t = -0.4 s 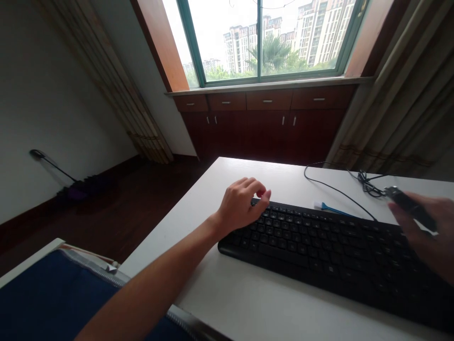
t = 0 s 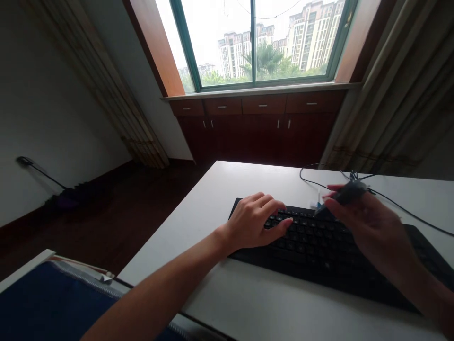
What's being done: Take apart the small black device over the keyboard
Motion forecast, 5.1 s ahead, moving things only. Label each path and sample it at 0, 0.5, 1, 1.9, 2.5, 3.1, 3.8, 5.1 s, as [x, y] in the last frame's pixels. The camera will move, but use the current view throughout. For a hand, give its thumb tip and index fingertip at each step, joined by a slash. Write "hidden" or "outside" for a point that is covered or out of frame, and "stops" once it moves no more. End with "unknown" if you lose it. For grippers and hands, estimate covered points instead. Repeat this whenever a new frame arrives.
black keycap puller tool: [342, 198] [331, 219] [327, 219] [328, 221] [314, 248] [314, 249] [320, 254] [325, 277]
left hand: [291, 224]/[286, 214] [302, 239]/[299, 220] [297, 231]/[302, 218] [306, 250]/[309, 229] [312, 298]/[319, 214] [315, 289]/[323, 226] [308, 278]/[317, 258] [305, 280]/[333, 334]
right hand: [331, 204]/[332, 192] [329, 222]/[325, 207] [328, 222]/[318, 207] [332, 218]/[318, 214] [309, 249]/[295, 232] [308, 261]/[316, 210] [306, 274]/[310, 254] [318, 275]/[304, 260]

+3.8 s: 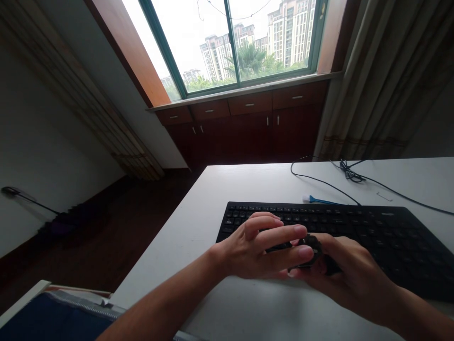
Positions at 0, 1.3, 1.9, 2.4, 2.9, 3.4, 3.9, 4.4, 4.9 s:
black keycap puller tool: [308, 250] [314, 274] [244, 183] [299, 246] [315, 252] [317, 232] [301, 210] [285, 200] [292, 203]
left hand: [299, 276]/[304, 256] [297, 278]/[322, 335] [248, 199]/[244, 168] [308, 300]/[292, 202] [293, 242]/[296, 221] [290, 240]/[299, 222] [275, 219]/[283, 205] [258, 195]/[266, 198] [270, 207]/[277, 208]
right hand: [297, 272]/[298, 251] [308, 272]/[291, 260] [306, 246]/[306, 211] [303, 249]/[292, 227] [304, 250]/[297, 233] [298, 243]/[304, 227] [306, 228]/[305, 228] [318, 211]/[314, 215] [326, 203]/[322, 210]

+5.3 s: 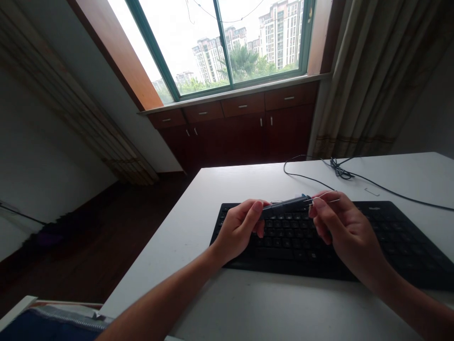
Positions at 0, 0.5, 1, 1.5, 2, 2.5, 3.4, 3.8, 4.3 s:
black keycap puller tool: [284, 206] [285, 209] [286, 222] [282, 227] [286, 235] [287, 233] [349, 191] [371, 184] [401, 178]
black wired keyboard: [313, 237] [313, 237] [313, 237] [313, 237] [313, 237] [313, 237] [313, 237] [314, 238] [355, 249]
left hand: [261, 205]/[273, 208] [275, 223]/[280, 210] [282, 240]/[284, 203] [280, 249]/[289, 208] [280, 250]/[296, 218] [281, 250]/[296, 217] [241, 195]/[224, 206] [238, 194]/[222, 216] [260, 206]/[250, 226]
right hand: [315, 201]/[313, 203] [316, 205]/[310, 194] [316, 207]/[306, 196] [314, 205]/[307, 192] [312, 212]/[296, 203] [311, 216]/[286, 226] [332, 192]/[330, 189] [360, 185]/[373, 192] [389, 178]/[397, 187]

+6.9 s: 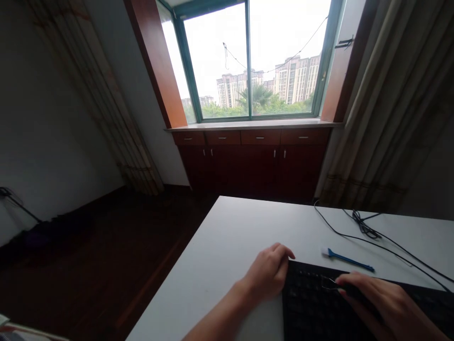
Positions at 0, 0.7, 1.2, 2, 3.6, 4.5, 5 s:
black keycap puller tool: hidden [313, 256] [318, 261] [313, 259] [290, 259] [290, 252] [309, 236]
left hand: [286, 260]/[296, 261] [289, 253]/[296, 258] [288, 258]/[293, 258] [288, 261]/[294, 261] [286, 242]/[294, 241] unknown

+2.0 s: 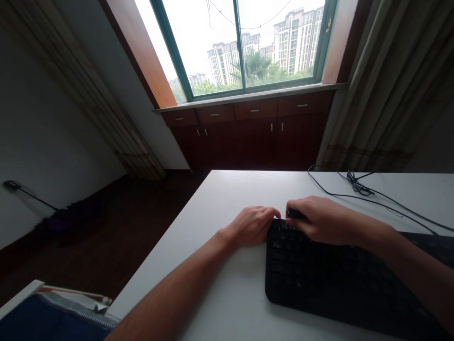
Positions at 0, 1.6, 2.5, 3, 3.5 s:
black keycap puller tool: [296, 215] [274, 217] [273, 210] [292, 192] [293, 190]
small black keycap: hidden hidden hidden [276, 202] [261, 197]
left hand: [273, 220]/[280, 219] [266, 200]/[278, 200] unknown
right hand: [290, 221]/[294, 224] [272, 216]/[268, 218] [270, 209]/[265, 206] [281, 192]/[281, 188] [282, 188]/[282, 187]

